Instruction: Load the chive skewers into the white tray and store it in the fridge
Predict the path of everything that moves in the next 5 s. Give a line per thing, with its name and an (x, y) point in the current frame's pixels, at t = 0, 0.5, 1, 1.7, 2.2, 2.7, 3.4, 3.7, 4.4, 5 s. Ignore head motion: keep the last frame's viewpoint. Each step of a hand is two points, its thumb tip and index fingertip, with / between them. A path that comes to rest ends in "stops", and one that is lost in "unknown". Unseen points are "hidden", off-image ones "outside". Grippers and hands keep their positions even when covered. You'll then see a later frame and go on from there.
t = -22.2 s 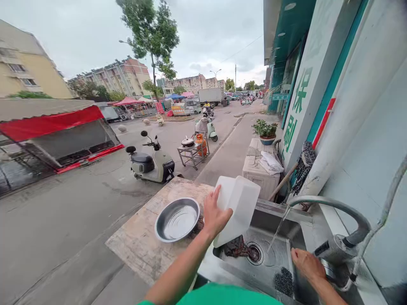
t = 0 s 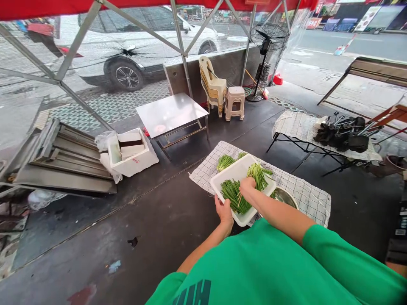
white plastic tray: (243, 188) (250, 196) (255, 196) (258, 198) (259, 194) (258, 193) (257, 194) (258, 195) stops
bunch of dark green chive skewers: (234, 196) (241, 205) (242, 203) (243, 204) (246, 202) (244, 201) (241, 201) (242, 202) (242, 205) (242, 206)
bunch of pale-stemmed chive skewers: (257, 175) (260, 185) (262, 194) (268, 195) (262, 190) (261, 189) (260, 189) (260, 190) stops
left hand: (229, 200)/(219, 192) (231, 205)/(223, 196) (229, 202)/(227, 197) (231, 201)/(229, 195) (234, 200)/(231, 190) (232, 199)/(229, 191) (228, 202)/(226, 194) (228, 202)/(225, 195) (229, 204)/(226, 197) (229, 204)/(225, 199)

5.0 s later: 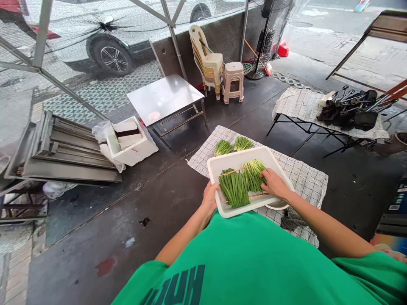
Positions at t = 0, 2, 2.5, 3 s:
white plastic tray: (249, 180) (201, 177) (213, 173) (225, 168)
bunch of dark green chive skewers: (233, 189) (200, 186) (209, 181) (218, 176)
bunch of pale-stemmed chive skewers: (254, 175) (217, 167) (227, 164) (237, 162)
bunch of green chive skewers: hidden (264, 181) (267, 181) (286, 164)
left hand: (220, 188)/(217, 183) (188, 194)/(185, 184) unknown
right hand: (263, 182)/(260, 178) (248, 184)/(248, 186) (267, 188)/(267, 194) (289, 170)/(285, 176)

